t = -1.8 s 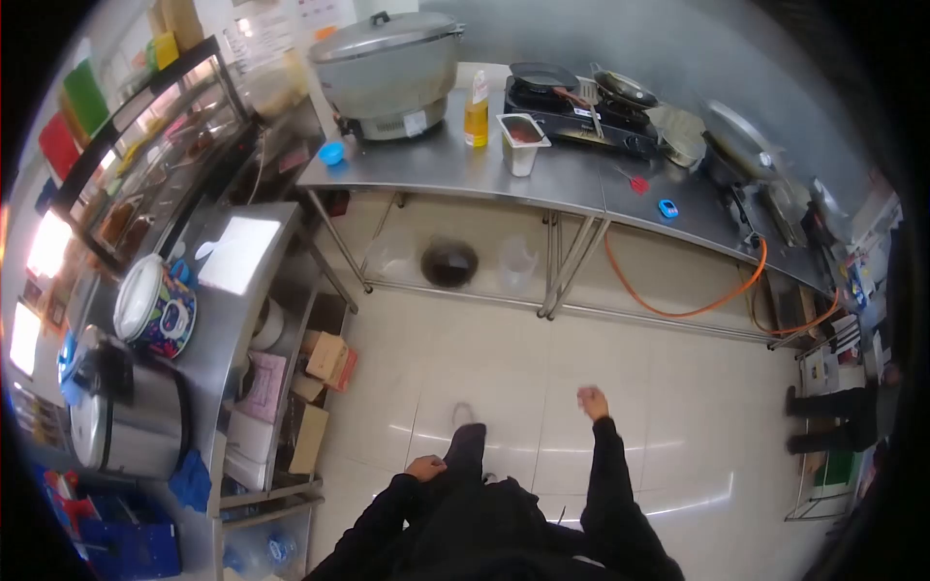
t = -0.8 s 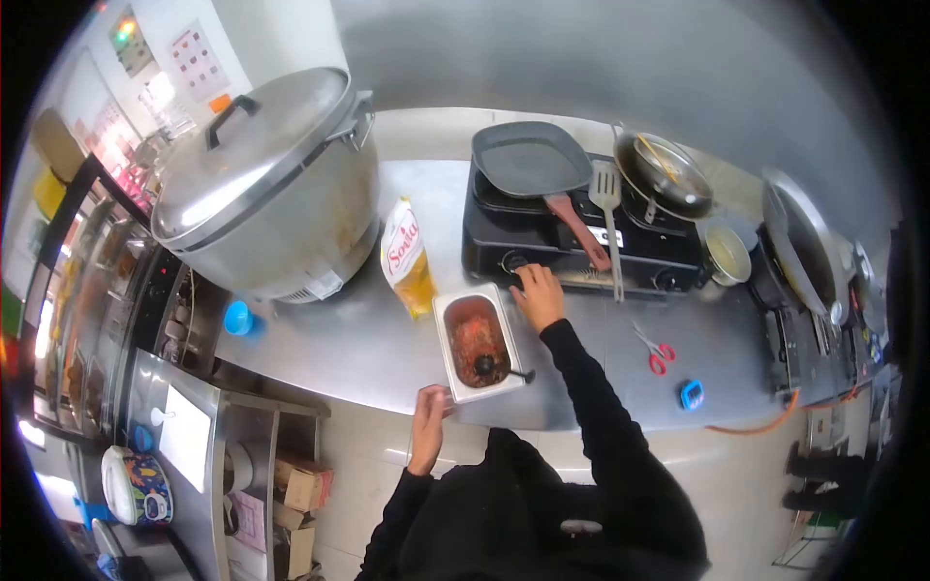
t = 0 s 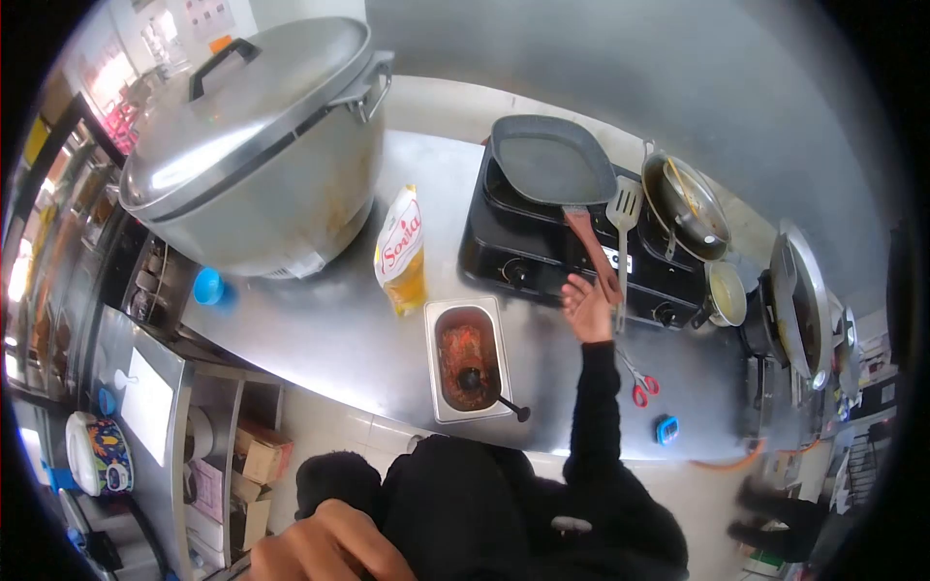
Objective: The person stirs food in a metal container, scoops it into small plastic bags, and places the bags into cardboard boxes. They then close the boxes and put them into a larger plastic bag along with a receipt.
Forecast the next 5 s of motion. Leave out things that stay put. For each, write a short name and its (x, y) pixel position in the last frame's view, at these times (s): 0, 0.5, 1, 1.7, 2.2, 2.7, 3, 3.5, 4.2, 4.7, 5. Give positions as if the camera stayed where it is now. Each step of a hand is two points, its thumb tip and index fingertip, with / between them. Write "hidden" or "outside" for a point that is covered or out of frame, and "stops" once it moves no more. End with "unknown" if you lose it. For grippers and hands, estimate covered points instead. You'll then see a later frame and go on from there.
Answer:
square grill pan with brown handle: (554, 164) (554, 166) (564, 198) (584, 270) (565, 306) (557, 320) (554, 322) (546, 325) (544, 324) (538, 322) (539, 319)
long black spoon: (496, 395) (496, 395) (496, 395) (454, 422) (449, 447) (452, 443) (460, 446) (460, 450) (458, 451) stops
right hand: (597, 275)/(570, 278) (591, 260)/(585, 263) (598, 334)/(598, 328) (592, 454)/(599, 447) (562, 495)/(574, 492) (555, 505)/(567, 503) (553, 510)/(564, 508) (547, 512)/(557, 508) stops

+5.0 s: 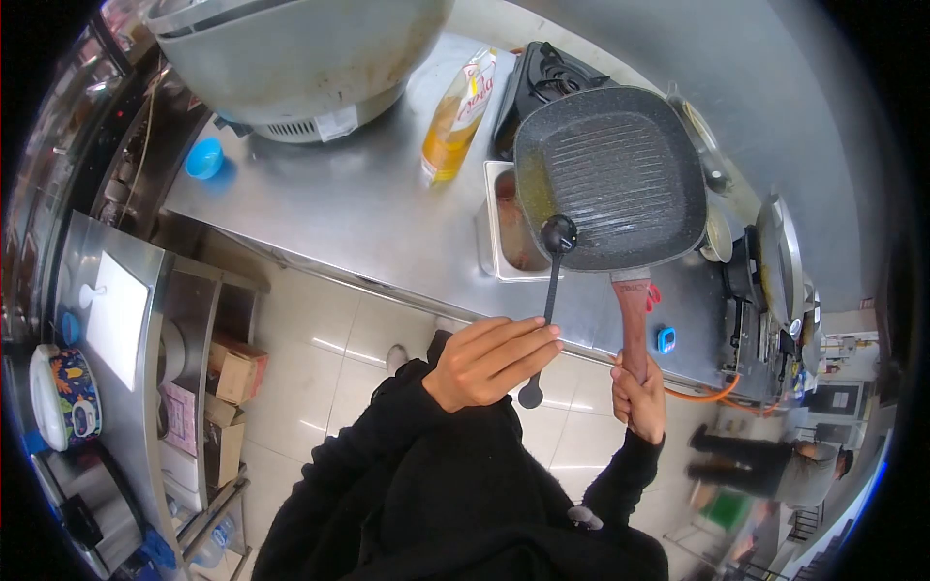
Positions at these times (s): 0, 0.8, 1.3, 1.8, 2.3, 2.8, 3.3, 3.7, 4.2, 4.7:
square grill pan with brown handle: (609, 182) (613, 186) (612, 182) (609, 179) (605, 179) (607, 168) (619, 103) (606, 71) (602, 67) (595, 73)
long black spoon: (551, 289) (550, 294) (550, 296) (549, 294) (547, 292) (545, 282) (553, 256) (557, 232) (558, 227) (567, 226)
right hand: (614, 370)/(621, 363) (615, 372)/(621, 365) (613, 372)/(618, 365) (612, 371)/(618, 362) (612, 366)/(616, 359) (619, 348)/(620, 343) (640, 250)/(637, 244) (627, 174)/(624, 170) (613, 156)/(611, 153) (624, 243)/(629, 212)

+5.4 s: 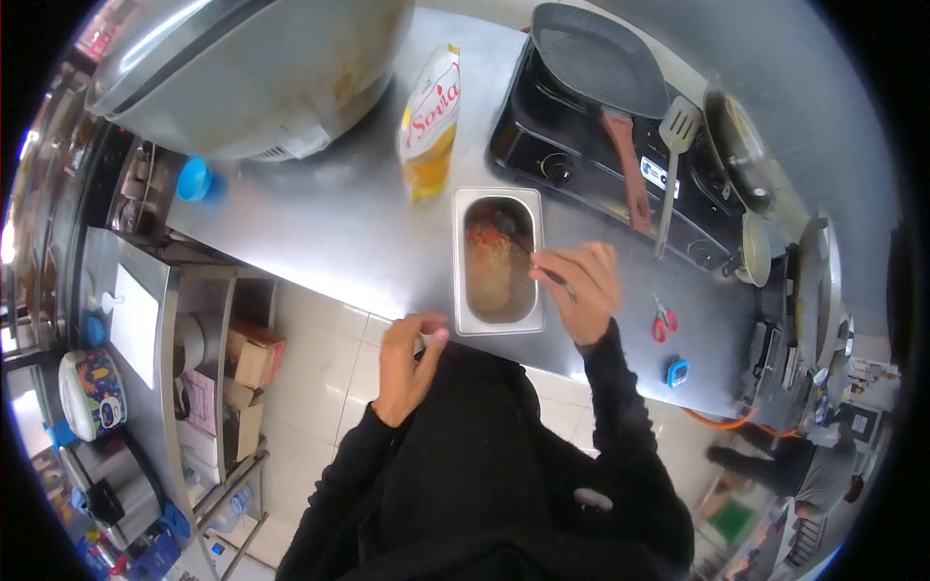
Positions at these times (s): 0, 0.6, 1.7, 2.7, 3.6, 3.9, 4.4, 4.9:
long black spoon: (529, 256) (514, 282) (570, 282) (510, 271) (527, 285) (498, 250) (523, 273) (504, 266)
left hand: (448, 335)/(442, 326) (437, 333)/(441, 330) (428, 327)/(439, 328) (452, 334)/(461, 338) (459, 333)/(462, 334) (459, 333)/(462, 331) (461, 334)/(458, 324) (462, 333)/(464, 324)
right hand: (536, 277)/(539, 262) (533, 299)/(526, 289) (601, 304)/(599, 296) (513, 288)/(511, 281) (530, 279)/(529, 283) (507, 259)/(507, 258) (525, 275)/(521, 281) (516, 284)/(509, 275)

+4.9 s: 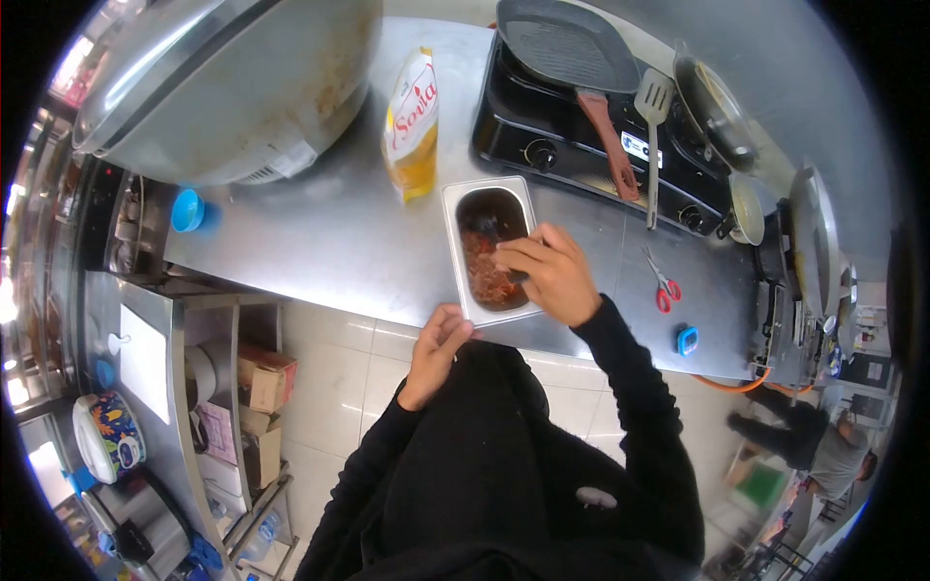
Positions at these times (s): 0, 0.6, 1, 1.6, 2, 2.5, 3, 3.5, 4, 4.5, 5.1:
long black spoon: (501, 251) (532, 256) (490, 247) (522, 299) (503, 263) (517, 263) (497, 245) (510, 296) (494, 254) (535, 267) (503, 268)
right hand: (515, 267)/(508, 259) (541, 243)/(533, 251) (498, 256)/(492, 254) (541, 310)/(527, 302) (529, 272)/(511, 267) (523, 264)/(517, 267) (512, 265)/(496, 261) (539, 296)/(525, 295) (514, 267)/(493, 265) (546, 253)/(537, 262) (525, 279)/(514, 277)

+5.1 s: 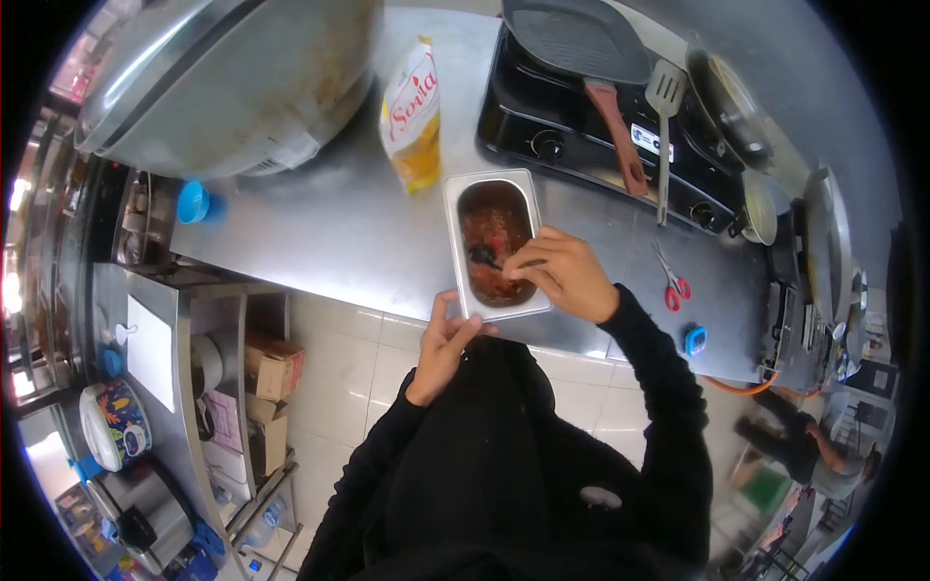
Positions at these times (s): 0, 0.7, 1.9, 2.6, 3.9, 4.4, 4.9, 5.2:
square grill pan with brown handle: (577, 39) (577, 39) (577, 39) (577, 39) (577, 39) (577, 39) (588, 59) (625, 88)
long black spoon: (504, 263) (507, 236) (538, 299) (528, 283) (499, 313) (497, 338) (480, 357) (496, 359)
left hand: (476, 318)/(468, 294) (476, 317)/(465, 291) (439, 311)/(442, 304) (511, 398)/(518, 398) (506, 380)/(515, 408) (497, 391)/(507, 412) (482, 423)/(492, 441) (488, 440)/(487, 460)
right hand: (527, 275)/(516, 272) (539, 250)/(512, 246) (556, 313)/(549, 303) (539, 288)/(535, 283) (523, 357)/(499, 327) (629, 122)/(603, 115) (635, 176)/(640, 184) (661, 265)/(657, 257)

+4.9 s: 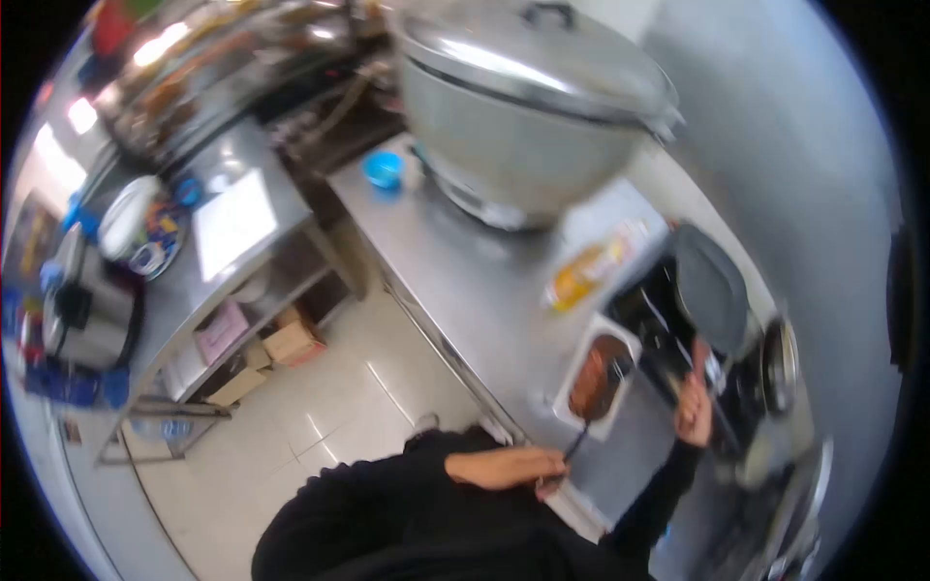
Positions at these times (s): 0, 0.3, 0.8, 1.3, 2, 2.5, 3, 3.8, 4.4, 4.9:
square grill pan with brown handle: (711, 290) (727, 320) (699, 376) (684, 384) (685, 380) (683, 376) (688, 369) (697, 348) (722, 288) (723, 267)
long black spoon: (589, 421) (598, 427) (605, 443) (592, 447) (581, 453) (573, 450) (575, 443) (582, 421) (610, 401) (599, 380)
left hand: (564, 464)/(550, 486) (565, 476)/(546, 495) (564, 491)/(547, 509) (550, 493)/(532, 510) (538, 500)/(522, 515) (531, 498)/(518, 513) (537, 491)/(522, 508) (547, 473)/(533, 490) (583, 463)/(568, 481) (585, 442)/(576, 462)
right hand: (697, 380)/(697, 387) (692, 435)/(690, 430) (638, 508)/(642, 503) (613, 519)/(618, 516) (601, 522)/(609, 515) (598, 521)/(606, 514) (603, 518)/(611, 511) (624, 505)/(631, 498) (689, 394)/(686, 388) (693, 327)/(692, 326)

